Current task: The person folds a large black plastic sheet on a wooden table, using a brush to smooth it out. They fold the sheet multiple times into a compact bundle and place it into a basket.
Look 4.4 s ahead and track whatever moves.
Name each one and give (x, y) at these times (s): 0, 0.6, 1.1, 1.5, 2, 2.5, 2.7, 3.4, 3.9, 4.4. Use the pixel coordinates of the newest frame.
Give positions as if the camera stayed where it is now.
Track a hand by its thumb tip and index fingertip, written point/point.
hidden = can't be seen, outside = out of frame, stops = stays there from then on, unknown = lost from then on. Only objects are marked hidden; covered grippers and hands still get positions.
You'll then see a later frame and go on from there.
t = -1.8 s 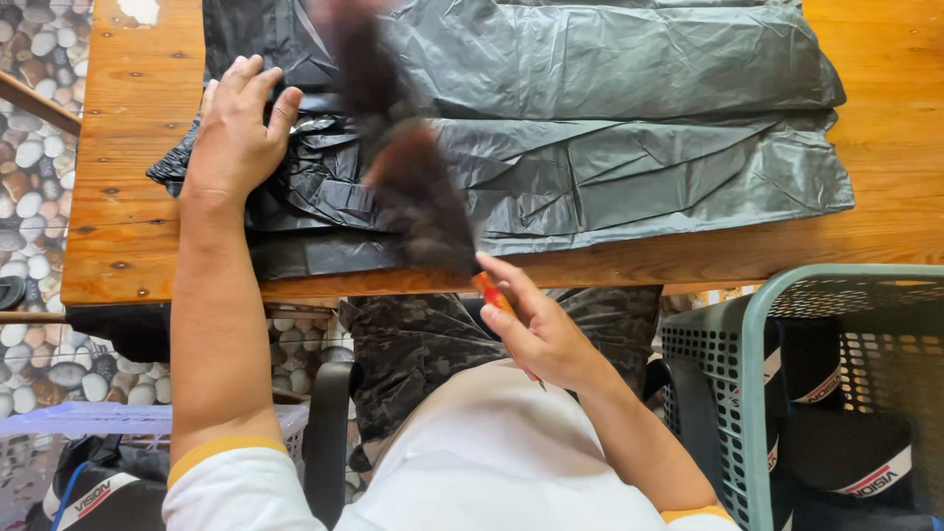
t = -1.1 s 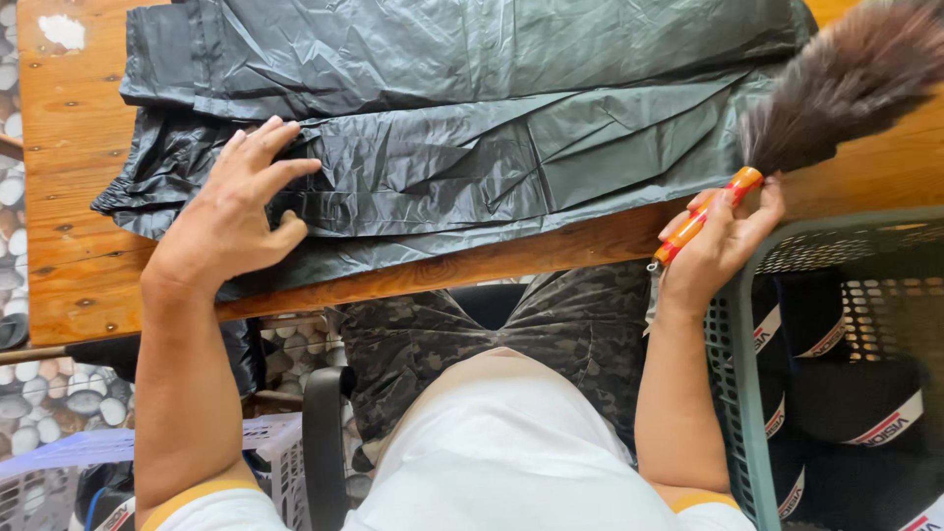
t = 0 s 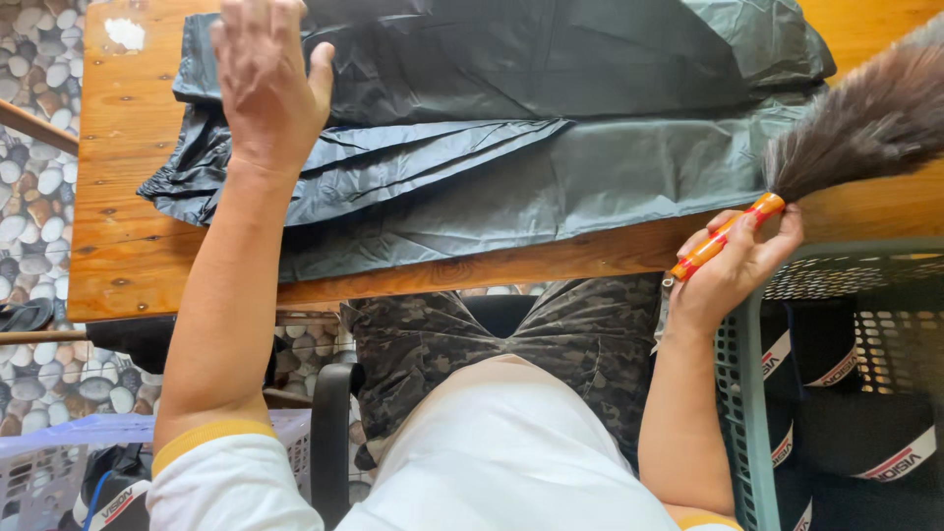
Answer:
black plastic sheet (rain suit): (494, 118) (480, 127) (480, 127) (470, 127) (499, 127) (502, 123) (493, 118) (497, 123) (501, 124) (477, 112)
feather duster with orange handle: (833, 140) (506, 162) (780, 159) (711, 118) (544, 128) (453, 159) (327, 186) (660, 122) (471, 147) (306, 213)
left hand: (326, 50)/outside (331, 133)/(286, 83) (347, 154)/(310, 93) (320, 168)/(312, 128) (247, 61)/(208, 38) (154, 47)/(153, 54) (151, 40)/(161, 55) (219, 69)/(186, 57) (208, 77)/(181, 63) (119, 38)/(50, 9)
right hand: (753, 220)/(780, 203) (506, 289)/(516, 238) (693, 230)/(716, 209) (649, 232)/(674, 201) (535, 282)/(553, 223) (448, 297)/(457, 253) (409, 305)/(406, 255) (616, 229)/(628, 207) (543, 267)/(543, 226) (431, 311)/(412, 269)

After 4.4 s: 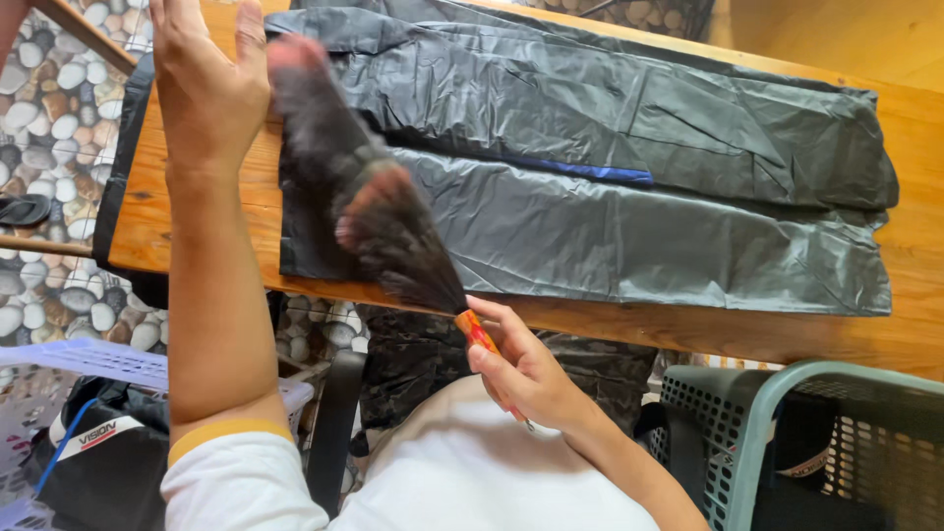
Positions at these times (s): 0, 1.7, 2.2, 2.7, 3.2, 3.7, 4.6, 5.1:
black plastic sheet (rain suit): (583, 165) hidden (583, 89) (592, 88) (592, 88) (592, 88) (564, 130) (559, 133)
feather duster with orange handle: (386, 218) (861, 193) (754, 176) (518, 125) (626, 66) outside outside outside
right hand: (486, 345)/(474, 297) (722, 318)/(758, 295) (719, 292)/(722, 275) (557, 258)/(555, 217) (649, 188)/(653, 152) (933, 249)/outside (875, 157)/(892, 169) (760, 128)/(787, 127)

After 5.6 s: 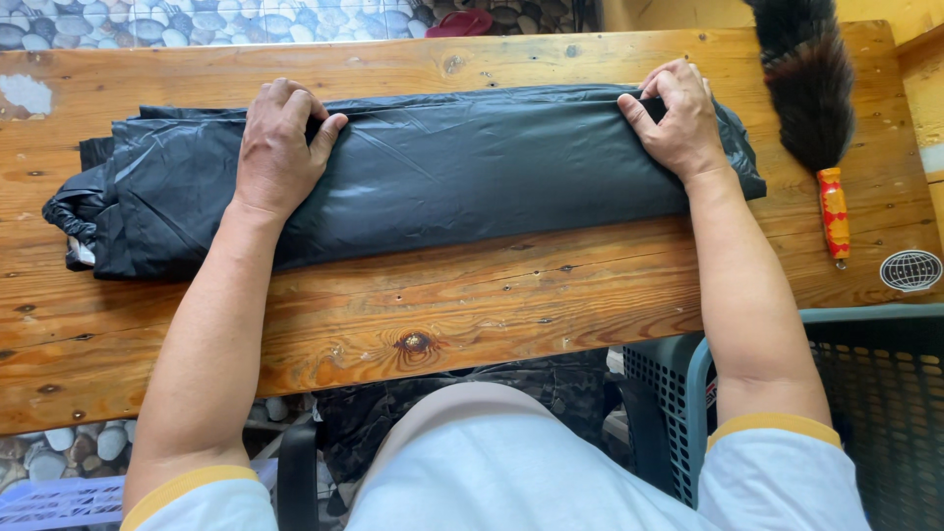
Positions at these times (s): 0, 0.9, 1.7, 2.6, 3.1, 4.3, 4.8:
left hand: (341, 117)/(319, 118) (106, 96)/(97, 86) unknown
right hand: (622, 100)/(648, 102) (678, 68)/(687, 62) (677, 32)/(670, 17) (528, 162)/(536, 108) (583, 145)/(589, 95) unknown

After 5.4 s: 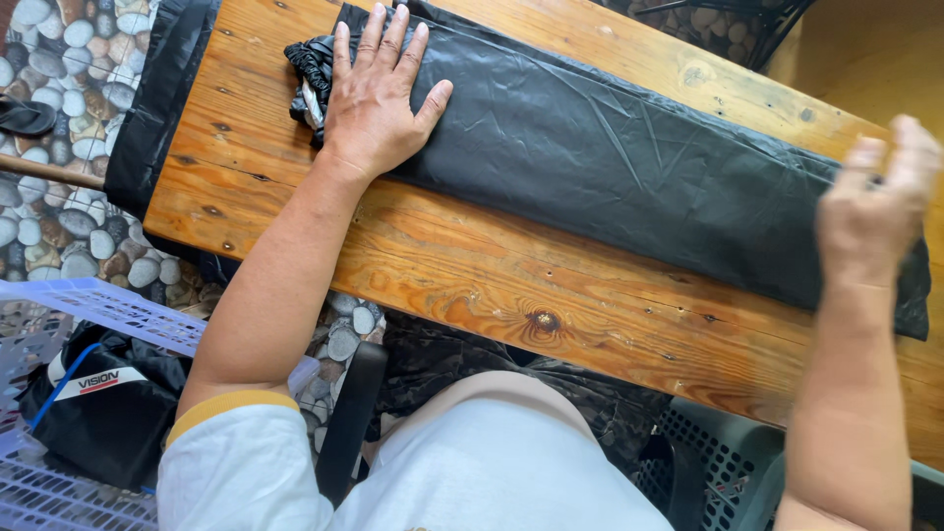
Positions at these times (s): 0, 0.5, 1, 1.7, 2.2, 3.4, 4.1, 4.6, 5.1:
black plastic sheet (rain suit): (612, 165) (612, 165) (612, 165) (612, 165) (612, 165) (639, 173) (672, 190) (691, 195) (693, 194)
left hand: (449, 85)/(425, 27) (435, 81)/(422, 29) (424, 70)/(420, 26) (385, 36)/outside (334, 145)/(302, 141) (409, 133)/(354, 85) (405, 153)/(423, 93) (430, 153)/(459, 113) (446, 126)/(432, 54)
right hand: (868, 147)/(894, 128) (449, 119)/(460, 63) (425, 117)/(440, 64) (422, 116)/(436, 64) (419, 118)/(434, 65) (421, 127)/(436, 65) (457, 81)/(459, 55) (468, 130)/(466, 72) (470, 147)/(463, 102)

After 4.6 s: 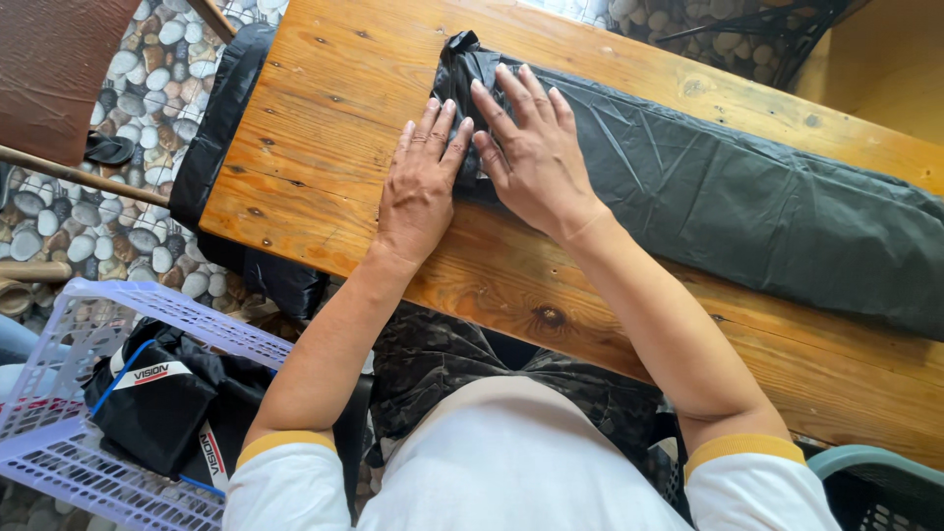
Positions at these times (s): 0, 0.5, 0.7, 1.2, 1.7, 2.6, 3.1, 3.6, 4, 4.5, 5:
black plastic sheet (rain suit): (693, 192) (694, 190) (694, 190) (694, 190) (694, 190) (704, 191) (710, 195) (719, 201) (734, 203) stops
left hand: (447, 158)/(472, 122) (459, 132)/(447, 70) (480, 98)/(468, 43) (498, 117)/(485, 68) (481, 127)/(489, 70) (456, 134)/(435, 131) (481, 151)/(446, 117) (500, 158)/(476, 112) (526, 189)/(525, 126) (534, 201)/(549, 161) (527, 201)/(557, 170)
right hand: (479, 135)/(477, 85) (483, 153)/(477, 113) (483, 154)/(478, 111) (549, 94)/(552, 52) (462, 127)/(485, 82) (478, 124)/(496, 79) (510, 115)/(517, 69) (538, 142)/(528, 127) (577, 130)/(577, 120) (597, 127)/(619, 101) (601, 119)/(646, 79)

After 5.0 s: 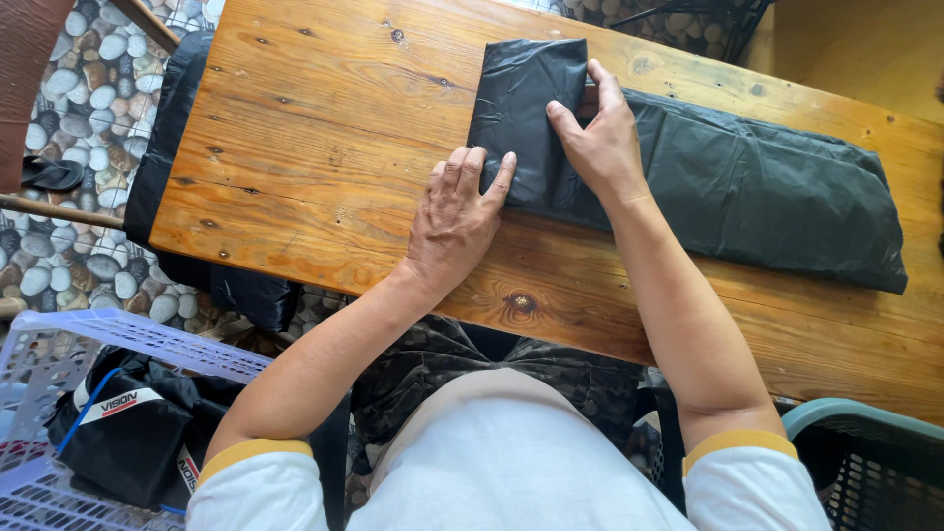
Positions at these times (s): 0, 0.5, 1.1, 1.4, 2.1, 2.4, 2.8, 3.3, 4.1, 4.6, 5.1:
left hand: (486, 191)/(512, 157) (485, 192)/(517, 160) (521, 186)/(524, 144) (562, 118)/(567, 65) (569, 127)/(566, 74) (574, 128)/(565, 70) (601, 144)/(610, 103) (600, 156)/(604, 106) stops
right hand: (552, 104)/(592, 61) (565, 82)/(587, 70) (531, 138)/(547, 88) (539, 136)/(554, 87) (564, 129)/(575, 79) (635, 130)/(643, 88) (661, 200)/(677, 158) (761, 233)/(799, 209) (827, 291)/(826, 285) (783, 255)/(788, 266) (734, 219)/(748, 237)

